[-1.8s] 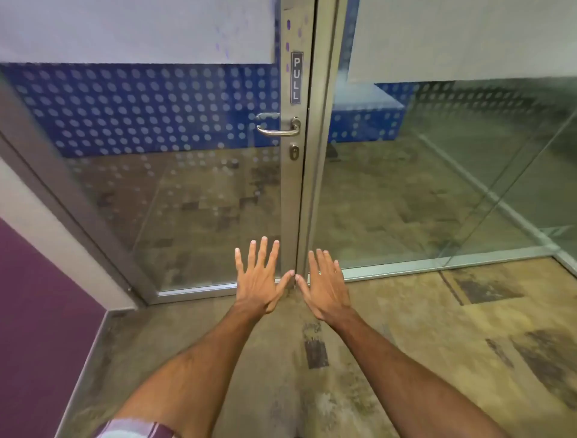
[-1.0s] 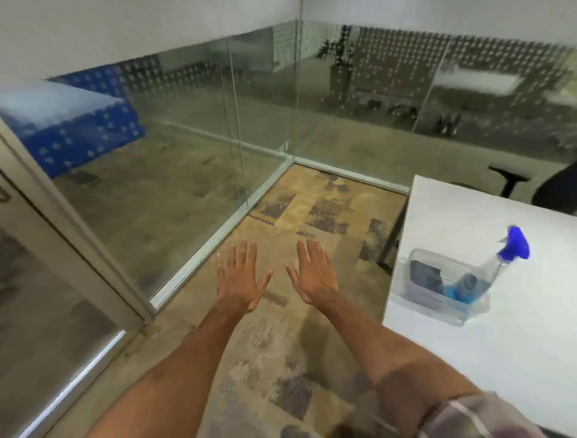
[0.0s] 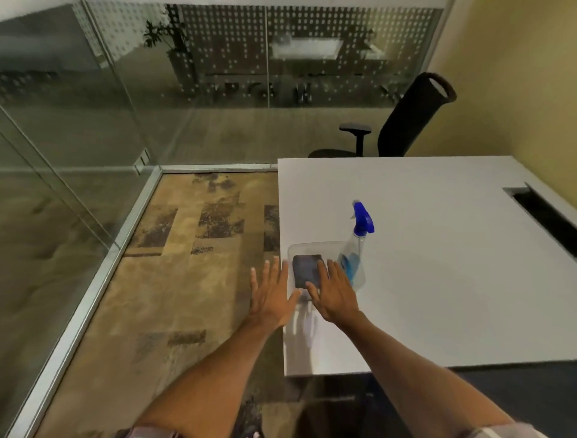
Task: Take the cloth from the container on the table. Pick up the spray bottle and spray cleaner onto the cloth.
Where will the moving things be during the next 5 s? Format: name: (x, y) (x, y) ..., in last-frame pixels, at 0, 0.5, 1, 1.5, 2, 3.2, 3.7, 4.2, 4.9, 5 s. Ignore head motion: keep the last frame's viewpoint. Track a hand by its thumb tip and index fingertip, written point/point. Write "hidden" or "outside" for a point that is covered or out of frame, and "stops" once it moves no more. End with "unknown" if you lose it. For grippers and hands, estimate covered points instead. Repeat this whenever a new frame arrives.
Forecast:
grey folded cloth: (307, 270) (307, 270) (306, 270) (306, 267) (303, 229) (259, 182) (256, 180) (268, 161) (243, 146) (244, 146)
spray bottle with blue trigger head: (352, 252) (352, 252) (352, 252) (352, 252) (352, 252) (352, 252) (352, 252) (351, 251) (325, 224) (316, 220)
left hand: (298, 284)/(282, 257) (305, 270)/(292, 244) (301, 278)/(286, 253) (301, 278)/(286, 254) (293, 218)/(304, 224) (234, 136)/(246, 146) (250, 139)/(256, 142) (254, 122)/(260, 125) (223, 107)/(232, 108) (223, 107)/(231, 108)
right hand: (307, 278)/(320, 260) (307, 268)/(315, 258) (305, 271)/(316, 263) (305, 273)/(314, 266) (290, 230)/(302, 227) (291, 171)/(289, 169) (320, 251)/(328, 264) (340, 225)/(349, 212) (309, 179)/(308, 176) (297, 168)/(298, 172)

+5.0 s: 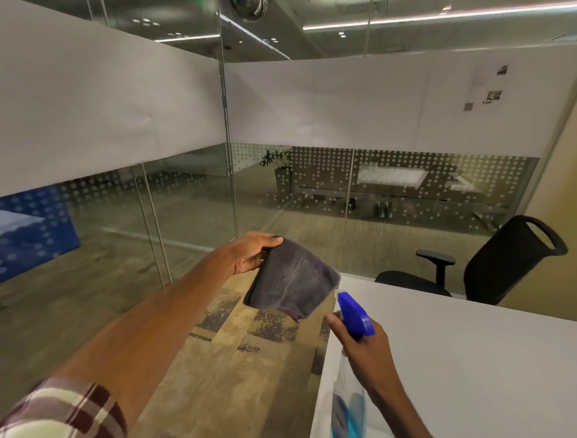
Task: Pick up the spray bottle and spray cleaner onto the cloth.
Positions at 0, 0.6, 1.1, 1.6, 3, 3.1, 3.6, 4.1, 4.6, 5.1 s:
grey folded cloth: (292, 280) (290, 277) (291, 274) (291, 276) (278, 293) (275, 301) (247, 325) (241, 330) (205, 344) outside
spray bottle with blue trigger head: (350, 384) (332, 372) (327, 388) (350, 393) (373, 384) (381, 386) (399, 423) (404, 434) outside hidden
left hand: (282, 244)/(288, 246) (283, 242)/(290, 245) (280, 239)/(286, 241) (280, 238)/(287, 242) (269, 257)/(276, 260) (264, 265)/(271, 268) (238, 290)/(244, 289) (227, 296)/(234, 297) (187, 309)/(197, 308) outside/(16, 406)
right hand: (332, 323)/(336, 322) (305, 306)/(316, 317) (298, 333)/(306, 336) (330, 336)/(336, 346) (368, 331)/(372, 325) (379, 337)/(383, 331) (390, 376)/(394, 368) (395, 390)/(403, 378) outside outside/(35, 415)

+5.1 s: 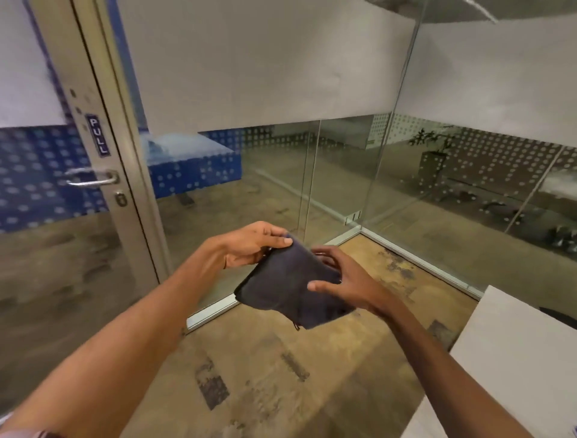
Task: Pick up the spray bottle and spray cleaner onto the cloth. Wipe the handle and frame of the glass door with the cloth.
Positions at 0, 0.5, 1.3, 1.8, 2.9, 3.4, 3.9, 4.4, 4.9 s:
grey folded cloth: (290, 284) (148, 325) (95, 260) (83, 233) (111, 170) (112, 169) (104, 179) (81, 187) (107, 180)
left hand: (287, 245)/(296, 252) (85, 295)/(130, 302) (78, 260)/(53, 236) (65, 240)/(62, 223) (71, 160)/(62, 161) (47, 140)/(8, 111) stops
right hand: (301, 288)/(304, 261) (154, 310)/(151, 304) (109, 254)/(116, 227) (104, 233)/(100, 219) (111, 161)/(111, 162) (118, 176)/(105, 160) (102, 183)/(106, 168) (62, 190)/(68, 176) (113, 187)/(105, 169)

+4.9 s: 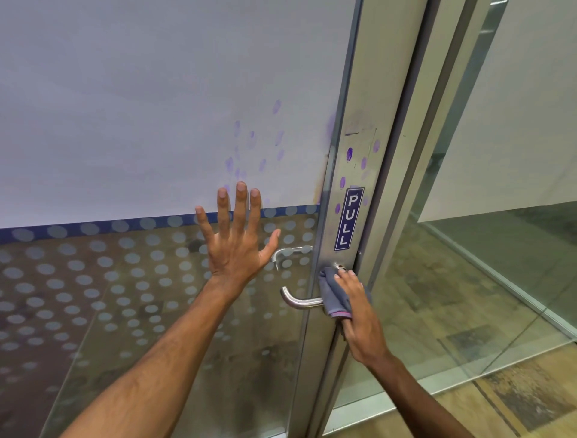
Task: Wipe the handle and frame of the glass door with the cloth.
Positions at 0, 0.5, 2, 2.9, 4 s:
grey folded cloth: (336, 294) (342, 289) (349, 336) (320, 316) (287, 293)
right hand: (344, 309)/(337, 274) (354, 300)/(342, 273) (357, 315)/(352, 301) (311, 321)/(314, 281) (286, 285)/(295, 286)

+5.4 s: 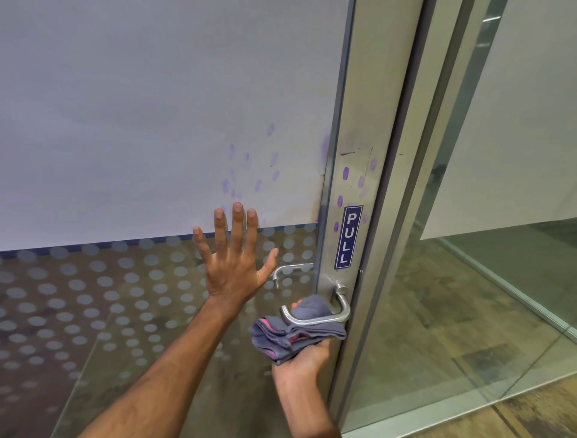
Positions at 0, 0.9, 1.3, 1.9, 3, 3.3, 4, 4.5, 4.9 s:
grey folded cloth: (298, 332) (283, 375) (366, 302) (355, 186) (349, 218) (346, 201) (350, 185) (349, 234) (355, 172)
right hand: (315, 313)/(293, 315) (327, 333)/(288, 329) (384, 275)/(392, 261) (331, 192)/(375, 169) (319, 222)/(345, 187) (312, 217)/(337, 178) (329, 182)/(360, 146) (333, 230)/(374, 205) (326, 175)/(361, 139)

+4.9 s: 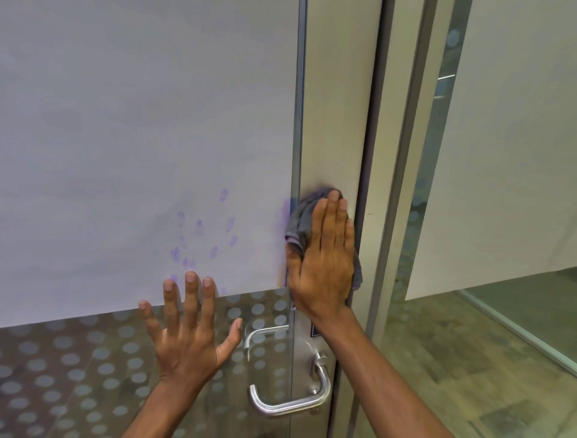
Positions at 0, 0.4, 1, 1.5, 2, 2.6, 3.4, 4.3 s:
grey folded cloth: (320, 235) (311, 331) (321, 249) (317, 326) (326, 233) (319, 330) (319, 406) (268, 425)
right hand: (290, 238)/(324, 201) (295, 354)/(279, 315) (297, 246)/(326, 207) (284, 325)/(324, 294) (295, 222)/(338, 197) (304, 354)/(281, 324) (331, 387)/(321, 353) (232, 429)/(225, 392)

